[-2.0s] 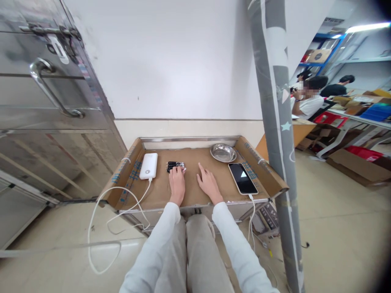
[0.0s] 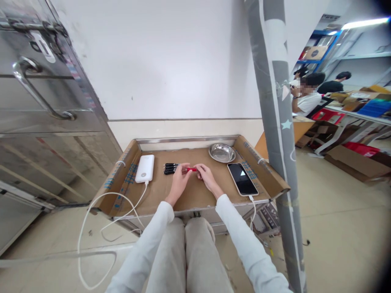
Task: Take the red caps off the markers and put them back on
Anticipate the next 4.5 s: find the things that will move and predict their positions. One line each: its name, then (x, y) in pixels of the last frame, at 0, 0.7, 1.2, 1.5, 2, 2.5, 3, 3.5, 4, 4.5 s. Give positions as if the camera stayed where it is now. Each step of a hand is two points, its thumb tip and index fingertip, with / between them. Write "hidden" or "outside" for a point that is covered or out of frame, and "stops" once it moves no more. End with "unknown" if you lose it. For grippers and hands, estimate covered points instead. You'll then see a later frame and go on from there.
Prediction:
black-capped marker: (171, 172) (171, 172) (171, 172) (171, 172) (170, 173) (190, 180) (194, 167) stops
left hand: (190, 171)/(189, 166) (187, 166)/(188, 165) (194, 177)/(197, 176) (189, 170)/(191, 171) (183, 171)/(185, 169) (189, 182)/(188, 180) (191, 165)/(190, 162) (189, 172)/(190, 171) (190, 177)/(192, 177) (191, 172)/(194, 170)
right hand: (197, 166)/(193, 168) (197, 172)/(194, 170) (199, 177)/(199, 175) (199, 170)/(198, 171) (202, 170)/(198, 169) (199, 170)/(195, 171) (204, 170)/(201, 169) (197, 173)/(194, 173) (198, 177)/(196, 176) (200, 172)/(198, 172)

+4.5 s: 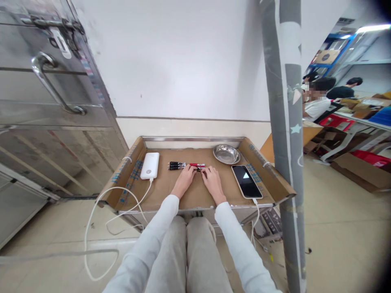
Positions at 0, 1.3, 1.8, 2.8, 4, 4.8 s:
black-capped marker: (177, 168) (178, 171) (197, 169) (198, 173) (197, 168) (197, 168)
black-capped marker: (177, 165) (177, 165) (177, 165) (177, 165) (178, 167) (196, 167)
left hand: (195, 171)/(198, 170) (176, 174)/(175, 172) (196, 171)/(195, 167) (194, 178)/(196, 176) (175, 169)/(175, 168) (194, 163)/(192, 160)
right hand: (204, 172)/(202, 172) (202, 174)/(197, 171) (199, 171)/(197, 171) (201, 180)/(200, 177) (199, 176)/(194, 173) (203, 170)/(200, 169)

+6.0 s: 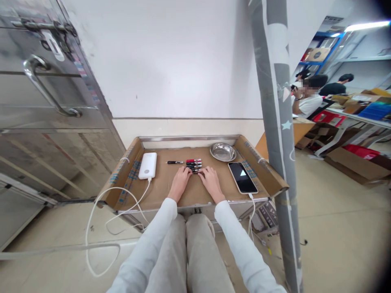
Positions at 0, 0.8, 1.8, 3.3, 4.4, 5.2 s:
black-capped marker: (175, 162) (175, 162) (190, 165) (193, 171) stops
left hand: (191, 173)/(191, 173) (177, 166)/(179, 161) (187, 164)/(185, 160) unknown
right hand: (200, 173)/(199, 173) (198, 176)/(191, 172) (200, 171)/(197, 168) stops

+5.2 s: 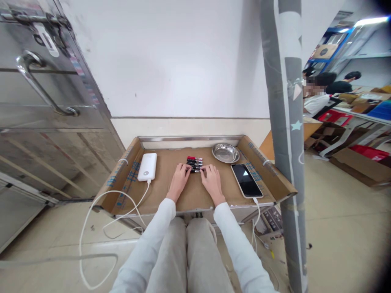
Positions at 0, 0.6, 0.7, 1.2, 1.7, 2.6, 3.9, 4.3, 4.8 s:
black-capped marker: (195, 167) (195, 167) (195, 167) (195, 167) (195, 167) (195, 167) (188, 166) (176, 169) (175, 167)
black-capped marker: (195, 171) (196, 170) (196, 170) (197, 169) (182, 164) (175, 164) stops
left hand: (190, 170)/(191, 168) (194, 171)/(195, 170) (194, 171)/(195, 168) (196, 173)/(196, 170) (185, 165)/(185, 163) (193, 173)/(194, 172) (190, 169)/(191, 167) (179, 171)/(181, 168) (182, 169)/(184, 165)
right hand: (203, 171)/(202, 170) (199, 171)/(196, 169) (199, 171)/(196, 170) (208, 168)/(205, 167) (202, 172)/(198, 162) (201, 173)/(200, 173) (198, 176)/(194, 162) (202, 172)/(196, 164) (203, 171)/(199, 166)

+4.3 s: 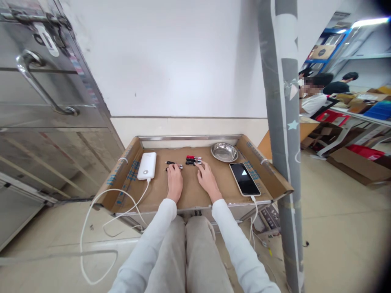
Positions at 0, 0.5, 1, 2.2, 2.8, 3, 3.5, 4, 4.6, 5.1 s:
black-capped marker: (194, 164) (194, 163) (196, 164) (195, 168) (174, 168) stops
left hand: (178, 170)/(180, 167) (181, 168)/(183, 164) (193, 167)/(195, 167) (195, 170)/(193, 169) (178, 169)/(179, 167) (179, 170)/(181, 166) (192, 165)/(194, 164) (192, 165)/(193, 165) (195, 165)/(198, 164) (199, 171)/(199, 169)
right hand: (201, 171)/(195, 163) (202, 170)/(198, 165) (202, 168)/(200, 168) (202, 169)/(200, 167) (197, 169)/(193, 161) (194, 167)/(190, 161) (201, 165)/(199, 162) stops

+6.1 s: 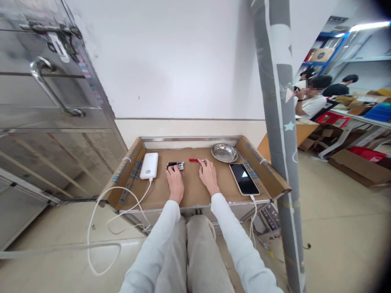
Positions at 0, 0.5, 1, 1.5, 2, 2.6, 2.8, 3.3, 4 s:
red-capped marker: (197, 160) (197, 160) (197, 160) (200, 160) (194, 168) (171, 174) (174, 173) (174, 173) (186, 173)
left hand: (176, 173)/(178, 168) (185, 179)/(193, 177) (195, 169)/(197, 168) (197, 166)/(201, 159) (195, 170)/(195, 168) (179, 172)/(182, 169) (187, 174)/(191, 172) (190, 178)/(193, 177) (185, 175)/(184, 173)
right hand: (203, 168)/(200, 161) (203, 169)/(202, 169) (202, 170)/(200, 170) (204, 167)/(202, 166) (204, 168)/(202, 167) (201, 175)/(200, 168) (202, 177)/(201, 169) (204, 179)/(203, 171) (196, 168)/(192, 169)

